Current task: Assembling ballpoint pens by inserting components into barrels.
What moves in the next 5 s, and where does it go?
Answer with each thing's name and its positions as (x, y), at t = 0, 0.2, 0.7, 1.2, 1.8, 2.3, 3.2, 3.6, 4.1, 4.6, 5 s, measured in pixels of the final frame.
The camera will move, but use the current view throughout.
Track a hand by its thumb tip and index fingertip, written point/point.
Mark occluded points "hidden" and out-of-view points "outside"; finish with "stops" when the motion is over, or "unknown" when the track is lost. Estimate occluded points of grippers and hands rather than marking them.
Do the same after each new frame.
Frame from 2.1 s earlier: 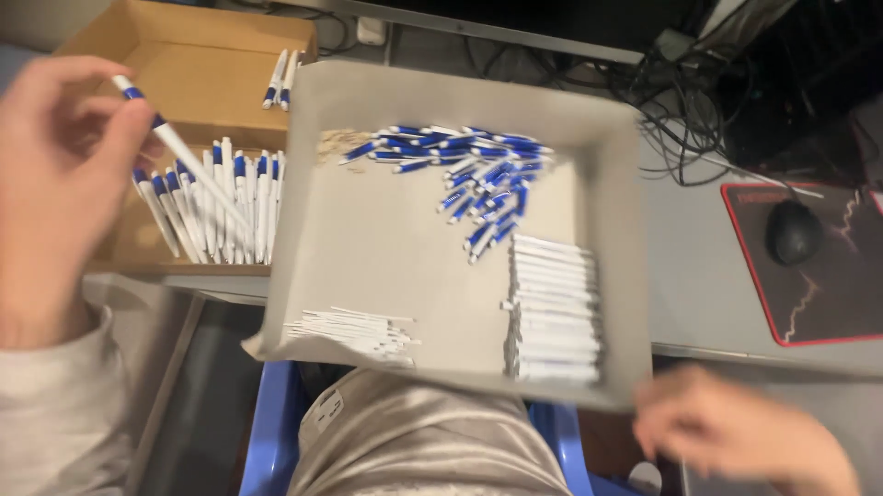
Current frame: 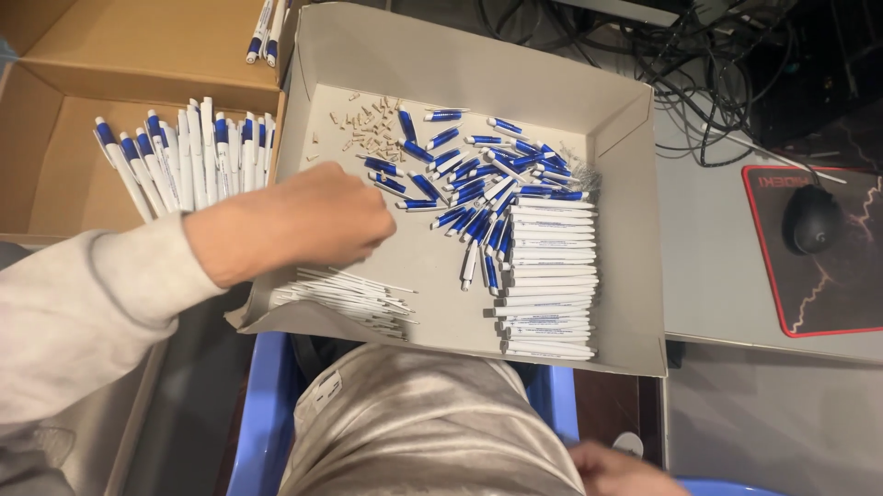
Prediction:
thin white ink refill: hidden hidden (385, 283) (432, 266) (450, 288) (449, 274) (469, 240) (440, 219) (474, 197) (461, 201) (459, 202)
left hand: (359, 227)/(339, 236) (355, 269)/(348, 263) (357, 254)/(347, 266) (417, 260)/(413, 256) (440, 279)/(440, 274) (439, 262)/(447, 257) (446, 235)/(452, 226) (421, 221)/(416, 220) (454, 199)/(450, 200) (438, 199)/(428, 203) (436, 198)/(422, 205)
right hand: (566, 491)/(546, 482) (641, 441)/(668, 464) (590, 181)/(588, 189) (561, 175)/(556, 165) (583, 180)/(580, 173) (579, 175)/(579, 168) (538, 209)/(547, 205) (571, 185)/(582, 183) (548, 213)/(543, 203) (530, 218)/(519, 212) (532, 215)/(523, 208)

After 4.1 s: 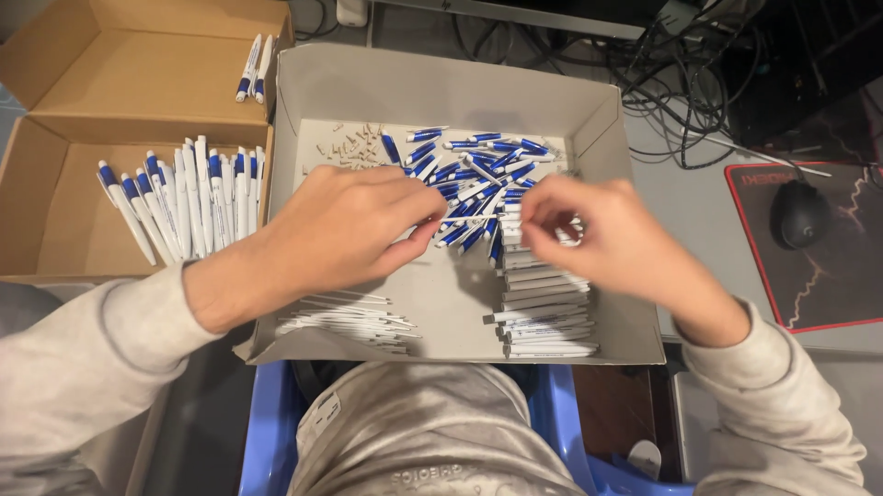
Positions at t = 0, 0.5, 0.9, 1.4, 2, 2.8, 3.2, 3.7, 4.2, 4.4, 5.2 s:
thin white ink refill: (453, 219) (441, 224) (439, 224) (445, 233) (470, 242) (452, 236) (417, 234) (428, 240) (448, 248) (462, 251) hidden
small metal spring: hidden (500, 230) (500, 228) (495, 233) (488, 244) (483, 236) (446, 230) (456, 242) hidden hidden hidden
white pen barrel: hidden hidden hidden hidden hidden hidden (520, 256) (511, 256) (508, 262) (504, 262) (492, 269)
left hand: (434, 222)/(431, 223) (418, 223)/(410, 227) (416, 223)/(405, 229) (423, 233)/(413, 236) (450, 243)/(443, 252) (420, 238)/(421, 250) (393, 236)/(389, 246) (402, 239)/(399, 246) (425, 244)/(416, 252) (452, 250)/(445, 250) (335, 165)/(330, 157)
right hand: (527, 229)/(520, 221) (510, 235)/(497, 230) (511, 233)/(501, 227) (506, 233)/(495, 229) (502, 236)/(492, 242) (502, 222)/(507, 257) (519, 264)/(515, 260) (493, 254)/(484, 241) (490, 262)/(481, 249) (486, 259)/(474, 248) (488, 272)/(473, 267)

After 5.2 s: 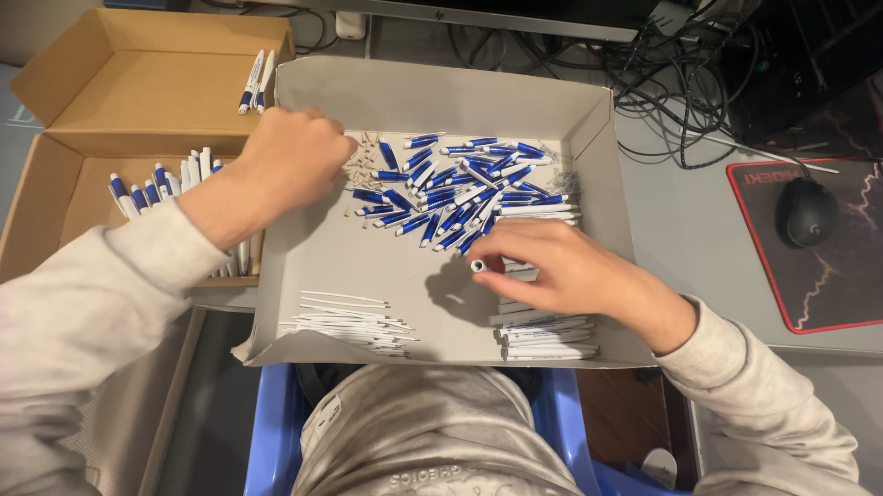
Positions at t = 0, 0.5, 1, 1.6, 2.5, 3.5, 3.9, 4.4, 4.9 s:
white pen barrel: (483, 267) (470, 288) (469, 287) (470, 286) hidden hidden hidden hidden (469, 287)
small beige plastic click piece: hidden hidden hidden (383, 163) hidden hidden hidden hidden (475, 284)
left hand: (332, 170)/(328, 163) (328, 172)/(320, 177) (330, 175)/(320, 185) (372, 162)/(375, 158) (447, 264)/(461, 285) (461, 279)/(463, 285) (458, 279)/(465, 288) (459, 277)/(462, 291) (465, 276)/(472, 283)
right hand: (479, 271)/(464, 266) (472, 292)/(464, 289) (472, 289)/(458, 286) (471, 291)/(466, 291) (468, 291)/(471, 299) (471, 292)/(493, 300) (469, 292)/(482, 302) (470, 292)/(490, 299) (473, 293)/(481, 296)

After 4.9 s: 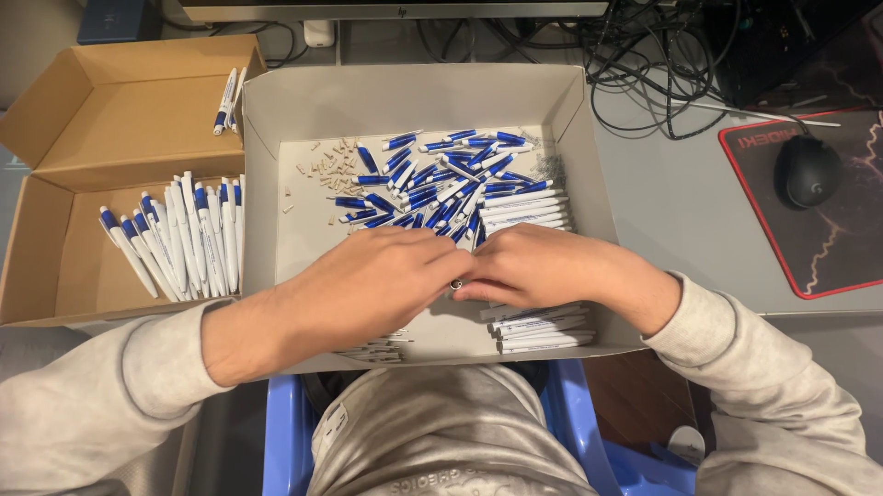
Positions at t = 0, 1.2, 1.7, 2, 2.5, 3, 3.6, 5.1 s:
white pen barrel: (455, 287) (453, 291) (458, 274) (460, 269) (465, 275) (472, 270) (471, 275) (465, 272)
small beige plastic click piece: (457, 284) (458, 286) (454, 259) (451, 256) hidden hidden hidden hidden
blue pen top with white button: (350, 203) (357, 204) (383, 184) (408, 211) (430, 239) (424, 251) (414, 279) (390, 296)
left hand: (446, 277)/(454, 284) (346, 207)/(353, 195) (384, 187)/(381, 173) (412, 221)/(414, 206) (426, 239)/(427, 227) (422, 258)/(424, 239) (426, 289)/(443, 264) (369, 309)/(381, 302)
right hand: (460, 292)/(470, 294) (456, 300)/(441, 292) (457, 278)/(462, 278) (462, 271)/(479, 278) (463, 274)/(484, 283) (467, 272)/(482, 276) (456, 270)/(451, 276) (518, 260)/(492, 258)

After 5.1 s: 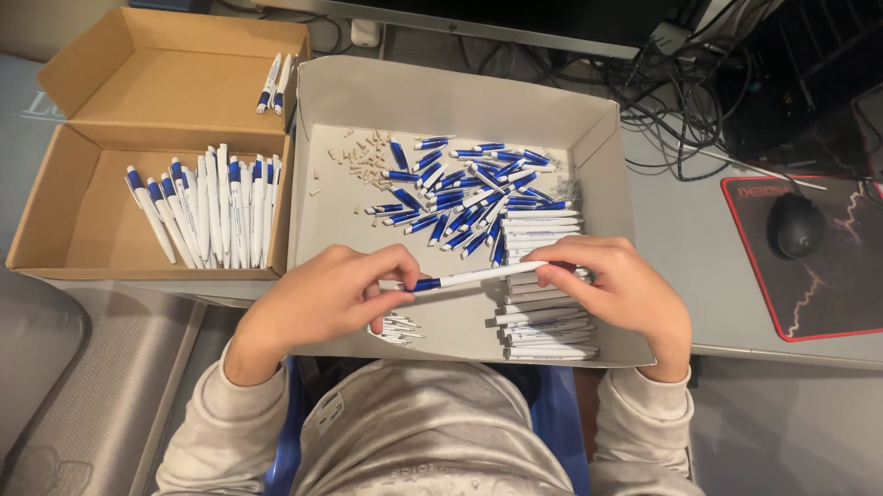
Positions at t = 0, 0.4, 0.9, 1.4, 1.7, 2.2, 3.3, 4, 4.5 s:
left hand: (397, 297)/(409, 292) (404, 289)/(421, 277) (401, 289)/(423, 273) (405, 292)/(423, 276) (406, 295)/(424, 279) (410, 290)/(427, 271) (407, 293)/(428, 280) stops

